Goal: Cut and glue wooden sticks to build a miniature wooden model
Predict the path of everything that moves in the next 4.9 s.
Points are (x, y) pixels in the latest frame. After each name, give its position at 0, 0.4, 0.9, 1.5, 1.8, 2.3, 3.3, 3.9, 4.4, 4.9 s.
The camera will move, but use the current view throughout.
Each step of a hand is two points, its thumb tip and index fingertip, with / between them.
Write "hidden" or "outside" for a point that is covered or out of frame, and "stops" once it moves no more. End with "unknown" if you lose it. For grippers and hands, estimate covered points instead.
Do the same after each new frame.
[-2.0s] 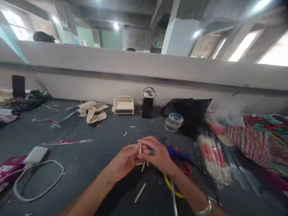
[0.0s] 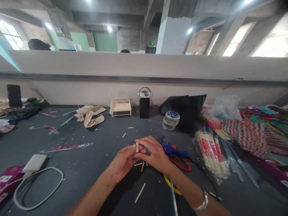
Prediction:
glued pair of short wooden sticks: (137, 147) (137, 146) (135, 144) (138, 146) (137, 148) (137, 149) (138, 147) (150, 135) (140, 141) (137, 145)
left hand: (137, 146)/(142, 148) (137, 146)/(142, 147) (137, 145)/(137, 144) (139, 147)/(139, 147) (137, 146)/(142, 149) (137, 148)/(134, 155) (137, 148)/(141, 149) (135, 143)/(134, 151) (136, 144)/(135, 138) (138, 147)/(137, 145)
right hand: (135, 155)/(135, 142) (134, 160)/(134, 138) (145, 141)/(141, 140) (137, 153)/(135, 142) (136, 154)/(135, 143) (136, 154)/(133, 144) (137, 152)/(135, 143) (154, 137)/(148, 133) (143, 141)/(140, 140) (141, 148)/(139, 144)

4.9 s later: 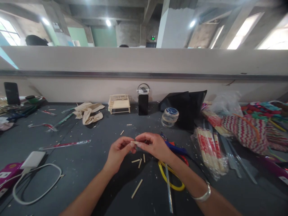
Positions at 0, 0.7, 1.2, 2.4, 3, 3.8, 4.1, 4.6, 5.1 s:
glued pair of short wooden sticks: (134, 142) (137, 142) (136, 142) (136, 142) (136, 141) (133, 139) (136, 142) (147, 133) (148, 132)
left hand: (134, 144)/(134, 142) (134, 142)/(135, 144) (133, 142)/(133, 144) (133, 142)/(133, 144) (135, 143)/(133, 144) (132, 143)/(131, 141) (135, 145)/(134, 143) (129, 140)/(130, 141) unknown
right hand: (137, 145)/(135, 141) (135, 145)/(135, 143) (137, 143)/(134, 139) (140, 141)/(135, 141) (140, 140)/(138, 142) (143, 141)/(140, 142) (139, 141)/(137, 142) (150, 133)/(147, 133) (142, 140)/(141, 142)

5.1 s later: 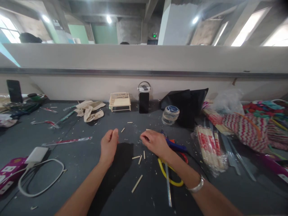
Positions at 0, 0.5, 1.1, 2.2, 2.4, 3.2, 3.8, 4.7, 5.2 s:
short wooden stick: (123, 130) hidden hidden hidden hidden hidden (138, 138) (135, 143) (136, 141)
short wooden stick: (130, 122) (130, 122) (130, 116) hidden hidden hidden (140, 138) (136, 143) (137, 141)
right hand: (142, 137)/(142, 139) (148, 132)/(144, 131) (146, 134)/(142, 133) (144, 137)/(140, 136) (143, 137)/(139, 135) (135, 145)/(135, 135) (136, 142)/(136, 133) (133, 147)/(133, 137) (134, 147)/(133, 136)

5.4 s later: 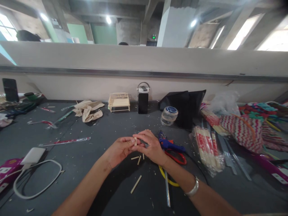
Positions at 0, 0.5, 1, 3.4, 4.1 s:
blue hot glue gun: (168, 144) (165, 143) (183, 132) (156, 144) (156, 144)
right hand: (132, 149)/(132, 137) (171, 145)/(162, 132) (176, 136)/(173, 122) (153, 146)/(151, 136) (152, 148)/(151, 137)

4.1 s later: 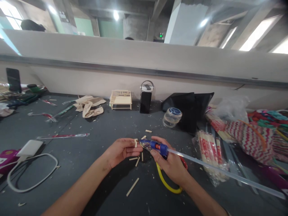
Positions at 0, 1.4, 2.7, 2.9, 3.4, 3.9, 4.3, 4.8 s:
blue hot glue gun: (157, 147) (155, 150) (167, 150) (168, 157) (177, 160) stops
right hand: (153, 150)/(152, 139) (151, 153)/(150, 142) (164, 152)/(170, 127) (174, 162)/(168, 135) (140, 149)/(139, 140) (140, 147)/(137, 143) stops

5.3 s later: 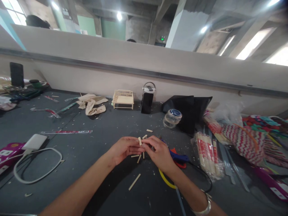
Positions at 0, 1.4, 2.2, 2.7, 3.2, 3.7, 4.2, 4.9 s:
short wooden stick: (140, 141) (134, 135) (140, 142) (141, 144) (141, 145) (141, 144) (140, 142) (140, 146)
short wooden stick: (140, 141) (135, 135) (140, 142) (142, 144) (142, 145) (142, 144) (141, 142) (141, 146)
short wooden stick: (135, 156) (140, 143) (142, 142) (143, 144) (143, 145) (142, 143) (142, 142) hidden
left hand: (141, 142)/(143, 143) (134, 134)/(137, 135) (142, 141)/(143, 141) (143, 143)/(145, 144) (144, 143)/(145, 144) (146, 146)/(146, 147) (143, 142)/(144, 142) (144, 144)/(145, 145)
right hand: (144, 144)/(140, 143) (142, 144)/(141, 146) (142, 148)/(143, 134) (142, 149)/(141, 139) (143, 148)/(140, 139) (143, 150)/(140, 141) (140, 148)/(141, 136) (141, 149)/(138, 140)

